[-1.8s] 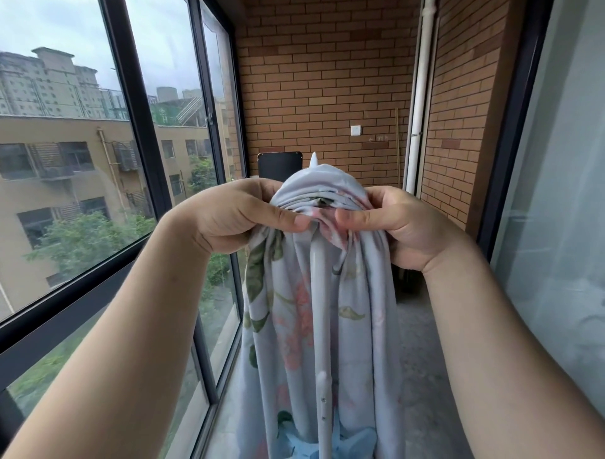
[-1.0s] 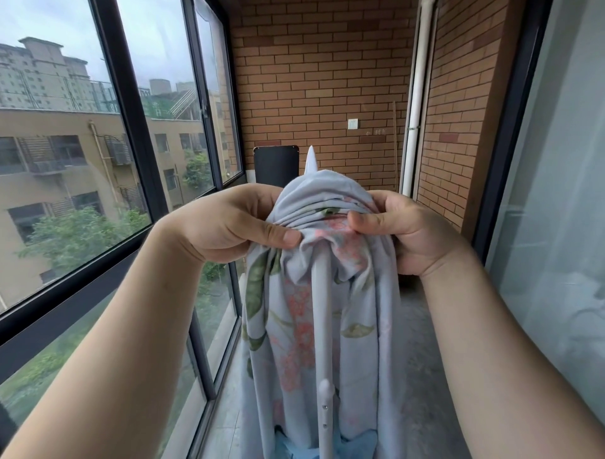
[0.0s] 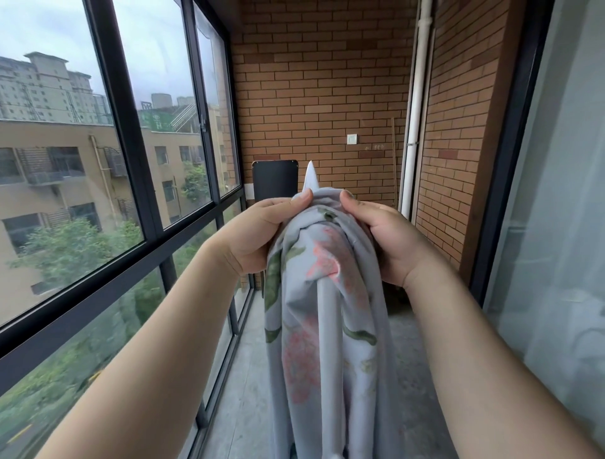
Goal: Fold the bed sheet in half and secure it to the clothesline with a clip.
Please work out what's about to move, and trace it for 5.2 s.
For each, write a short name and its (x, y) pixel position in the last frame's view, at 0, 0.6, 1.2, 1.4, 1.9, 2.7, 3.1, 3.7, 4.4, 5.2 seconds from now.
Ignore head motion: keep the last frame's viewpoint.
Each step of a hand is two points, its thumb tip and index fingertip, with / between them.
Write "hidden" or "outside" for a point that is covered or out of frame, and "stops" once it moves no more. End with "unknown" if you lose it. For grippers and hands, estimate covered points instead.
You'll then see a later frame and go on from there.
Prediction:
white floral bed sheet: (307, 308) (314, 284) (317, 287) (315, 287) (311, 288) (305, 307) (304, 332) (309, 366) (354, 375) (345, 393)
left hand: (311, 197)/(336, 214) (308, 186)/(321, 205) (311, 193)/(320, 201) (312, 192)/(316, 201) (311, 222)/(305, 220) (315, 319)/(298, 274) (275, 297)/(283, 243) (293, 274)/(310, 241) (278, 277)/(302, 245) (265, 382)/(263, 422)
right hand: (340, 197)/(321, 208) (337, 194)/(319, 205) (329, 194)/(326, 189) (331, 207)/(330, 196) (316, 216)/(320, 219) (342, 321)/(344, 271) (356, 283)/(365, 286) (364, 266)/(360, 267) (378, 289)/(366, 293) (381, 396)/(384, 407)

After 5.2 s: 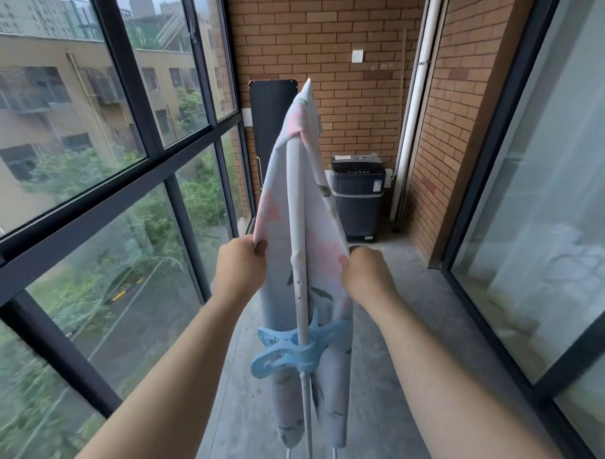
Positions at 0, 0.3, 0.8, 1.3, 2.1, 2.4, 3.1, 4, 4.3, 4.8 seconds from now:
white floral bed sheet: (317, 251) (318, 256) (321, 254) (305, 266) (316, 295) (312, 296) (305, 351) (295, 389) (293, 393) (287, 396)
left hand: (256, 241)/(254, 262) (264, 270)/(261, 288) (246, 296)/(246, 309) (239, 315)/(242, 321) (274, 393)/(278, 392) (283, 390)/(281, 408) (289, 412)/(286, 415) (307, 447)/(302, 448) (302, 458)/(302, 457) (304, 454)/outside
right hand: (345, 256)/(347, 265) (346, 280)/(349, 286) (363, 302)/(365, 300) (368, 330)/(361, 329) (348, 377)/(352, 382) (334, 381)/(337, 381) (339, 415)/(338, 408) (325, 445)/(323, 446) (325, 455)/(327, 450) outside/(314, 458)

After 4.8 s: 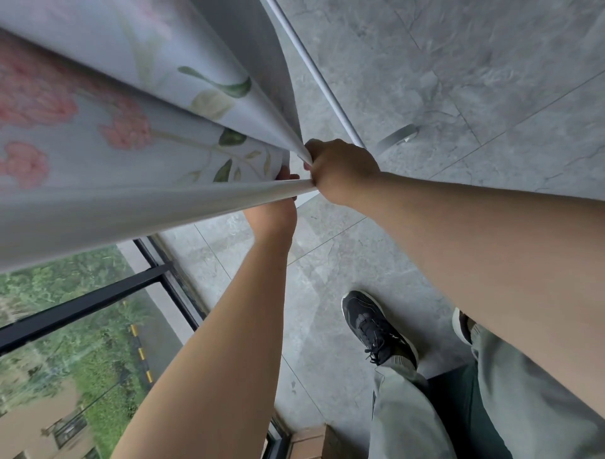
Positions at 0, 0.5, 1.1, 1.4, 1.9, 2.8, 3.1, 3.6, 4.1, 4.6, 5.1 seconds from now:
white floral bed sheet: (161, 99) (169, 111) (152, 102) outside outside outside outside outside outside outside hidden
left hand: (287, 172)/(291, 185) (289, 174)/(289, 187) (294, 192)/(293, 193) (334, 282)/(343, 284) unknown
right hand: (320, 164)/(311, 161) (318, 170)/(309, 176) (328, 174)/(312, 161) (402, 198)/(357, 162) unknown

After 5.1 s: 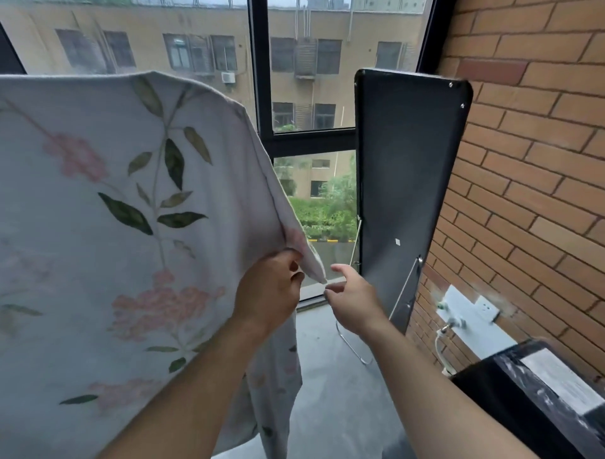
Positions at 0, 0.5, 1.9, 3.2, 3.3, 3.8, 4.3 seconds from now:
white floral bed sheet: (132, 260) (175, 261) (279, 269) (240, 183) (242, 173) (196, 187) (134, 207)
left hand: (300, 272)/(304, 262) (340, 239)/(329, 190) (279, 129)/(301, 118) (261, 99)/(233, 86) (246, 84)/(215, 68) (114, 34)/(67, 44) (7, 43)/(18, 80)
right hand: (329, 289)/(329, 267) (337, 207)/(332, 212) (341, 152)/(314, 146) (211, 66)/(204, 66) (199, 59)/(189, 59) (102, 44)/(69, 53) (27, 46)/(32, 78)

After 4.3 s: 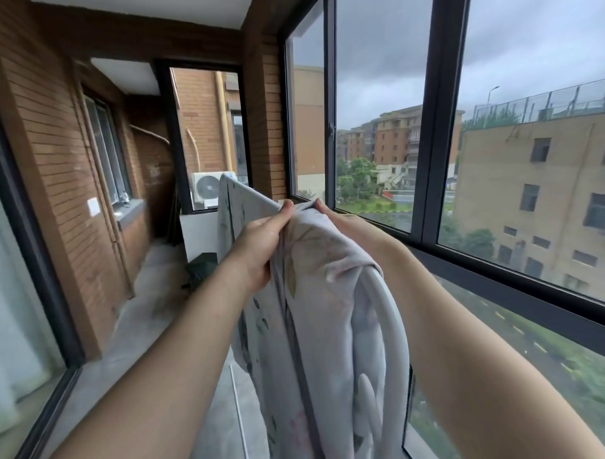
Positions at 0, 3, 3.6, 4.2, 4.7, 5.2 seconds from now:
white floral bed sheet: (293, 331) (283, 302) (283, 320) (291, 338) outside outside
left hand: (297, 203)/(306, 220) (263, 200)/(266, 205) (273, 254)/(276, 270) (281, 353)/(261, 333) (355, 318)/(327, 297) (350, 274)/(345, 283)

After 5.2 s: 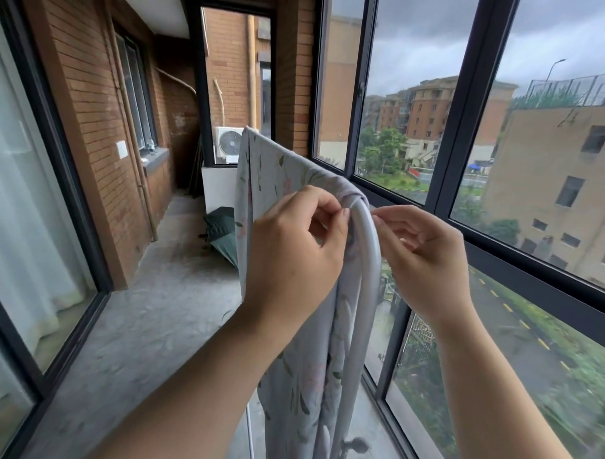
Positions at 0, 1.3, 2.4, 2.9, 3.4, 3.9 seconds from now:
white floral bed sheet: (302, 350) (318, 349) (327, 328) (331, 327) (324, 343) (324, 369)
left hand: (342, 203)/(336, 210) (352, 243)/(339, 221) (348, 195)/(363, 180) (346, 196)/(354, 189) (338, 232)/(327, 263) (321, 277)/(317, 309)
right hand: (371, 220)/(367, 219) (362, 236)/(383, 217) (376, 220)/(381, 199) (393, 203)/(391, 209) (367, 253)/(382, 281) (376, 298)/(391, 322)

